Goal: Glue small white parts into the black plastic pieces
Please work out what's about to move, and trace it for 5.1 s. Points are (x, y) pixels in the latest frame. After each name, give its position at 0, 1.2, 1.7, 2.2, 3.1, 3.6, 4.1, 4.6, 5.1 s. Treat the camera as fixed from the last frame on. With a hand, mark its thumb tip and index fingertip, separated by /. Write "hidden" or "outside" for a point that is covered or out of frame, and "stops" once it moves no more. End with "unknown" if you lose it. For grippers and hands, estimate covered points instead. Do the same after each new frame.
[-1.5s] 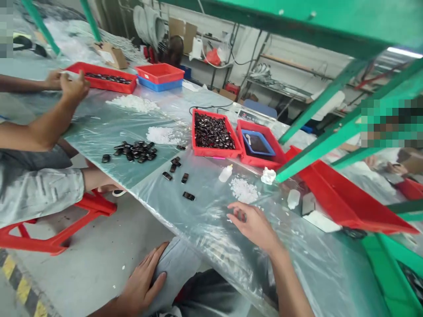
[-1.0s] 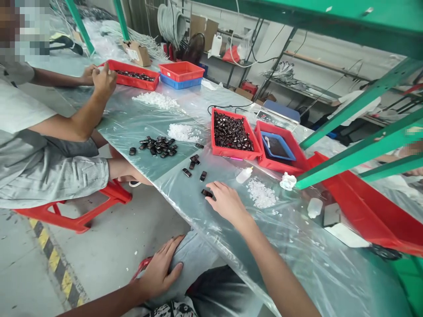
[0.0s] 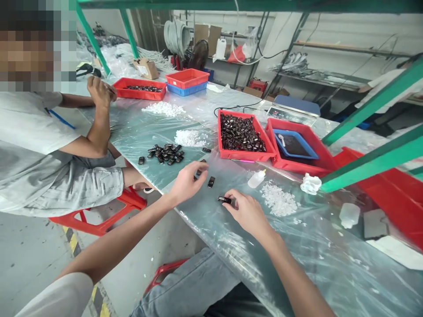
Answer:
black plastic piece: (225, 200) (273, 199) (290, 193) (300, 191) (294, 189) (285, 191) stops
left hand: (207, 173)/(210, 169) (269, 195)/(267, 194) (260, 189)/(253, 186) (265, 179)/(262, 171) (266, 166)/(265, 173) (267, 166)/(264, 172) (268, 166)/(261, 177) stops
right hand: (226, 202)/(224, 199) (267, 202)/(263, 196) (287, 197)/(283, 190) (293, 195)/(292, 189) (290, 195)/(289, 189) (285, 196)/(280, 189) stops

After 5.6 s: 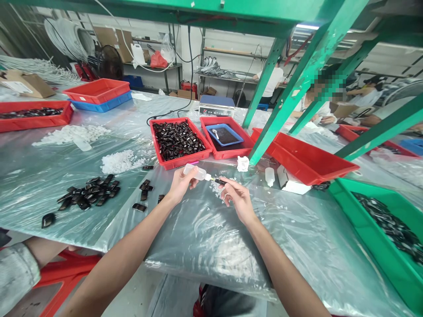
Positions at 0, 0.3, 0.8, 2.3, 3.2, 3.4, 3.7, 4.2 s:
small white glue bottle: (196, 173) (197, 173) (197, 172) (201, 182) stops
black plastic piece: (220, 182) (221, 182) (221, 181) (229, 179) (218, 185) stops
left hand: (199, 167)/(202, 174) (199, 167)/(202, 174) (199, 167)/(204, 172) (213, 211)/(216, 212) (216, 185)/(213, 185) stops
right hand: (225, 184)/(219, 178) (226, 184)/(221, 177) (225, 184)/(222, 177) (231, 181)/(230, 177) (219, 188)/(220, 186) stops

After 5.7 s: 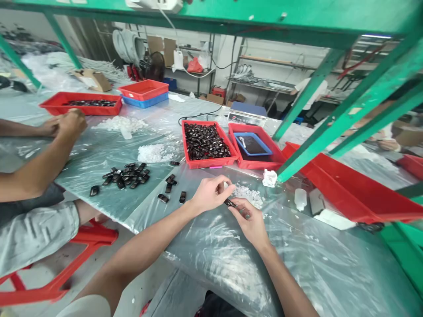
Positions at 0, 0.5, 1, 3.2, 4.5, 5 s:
black plastic piece: (229, 203) (225, 209) (223, 210) (285, 299) (265, 197) (262, 199)
black plastic piece: (171, 180) (171, 180) hidden (174, 187) (243, 198) (245, 192)
left hand: (233, 187)/(230, 188) (208, 161)/(208, 172) (195, 166)/(191, 168) (180, 188)/(180, 186) (248, 199)/(247, 197) (251, 198)/(247, 190)
right hand: (230, 207)/(229, 203) (223, 212)/(220, 208) (223, 212)/(223, 211) unknown

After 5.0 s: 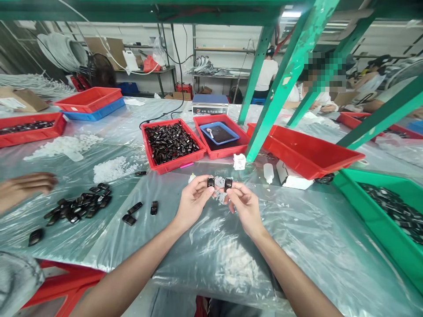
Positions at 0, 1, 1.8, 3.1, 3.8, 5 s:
black plastic piece: (228, 184) (223, 207) (229, 210) (221, 218) (232, 199) (235, 199)
black plastic piece: (211, 182) hidden (196, 205) stops
black plastic piece: (135, 208) (135, 208) (160, 203) (199, 211) (216, 189) (218, 188)
left hand: (215, 187)/(213, 179) (209, 212)/(208, 198) (162, 204)/(167, 202) (194, 208)/(199, 210) (194, 194)/(192, 181) (191, 173)/(194, 179)
right hand: (226, 188)/(226, 186) (218, 191)/(220, 203) (218, 193)/(221, 206) (202, 217)/(203, 217) (217, 195)/(216, 195) (219, 191)/(220, 193)

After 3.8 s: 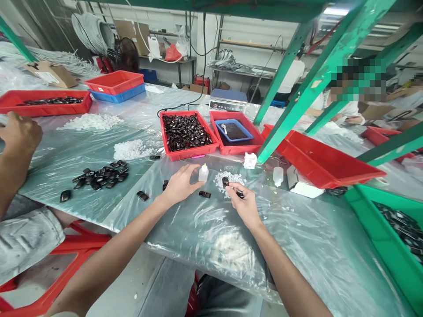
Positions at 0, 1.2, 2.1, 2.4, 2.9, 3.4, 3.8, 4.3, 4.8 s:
small white glue bottle: (203, 174) (202, 169) (201, 171) (202, 172) (202, 171) (201, 172) (201, 173) (196, 166) (198, 167)
black plastic piece: (225, 182) (228, 181) (223, 184) (223, 185) (223, 184) (224, 184) (224, 184) (229, 181) (234, 178)
left hand: (204, 183)/(203, 171) (205, 163)/(206, 170) (207, 166)/(206, 174) (208, 166)/(206, 175) (208, 166)/(205, 175) (210, 171)/(208, 175) (211, 173)/(209, 174) (202, 162)/(202, 164) (202, 173)/(196, 164)
right hand: (226, 187)/(224, 188) (229, 184)/(228, 186) (227, 187)/(227, 188) (227, 187)/(227, 188) (228, 188)/(227, 188) (228, 187)/(227, 188) (228, 187)/(227, 187) (232, 184)/(231, 185) (236, 182)/(237, 184)

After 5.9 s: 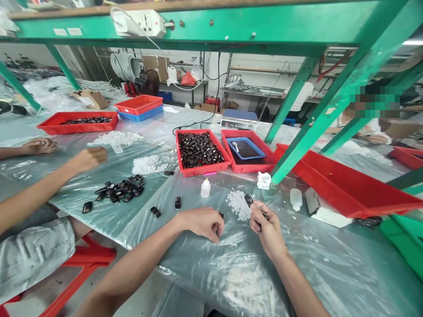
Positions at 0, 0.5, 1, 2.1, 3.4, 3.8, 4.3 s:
black plastic piece: (264, 215) (264, 216) (256, 221) (254, 222) (257, 230) stops
black plastic piece: (249, 200) (247, 201) (236, 208) (235, 209) hidden hidden hidden
black plastic piece: (169, 173) (169, 173) (169, 173) (169, 173) (174, 170) (184, 193) (189, 195)
left hand: (218, 244)/(218, 239) (215, 232)/(215, 233) (230, 202)/(227, 204) (234, 209)/(234, 204) (170, 173)/(172, 174) (182, 189)/(182, 189) (189, 196)/(189, 194)
right hand: (252, 204)/(252, 205) (250, 205)/(249, 205) (240, 211)/(239, 212) (239, 213)/(237, 213) (247, 205)/(247, 213) stops

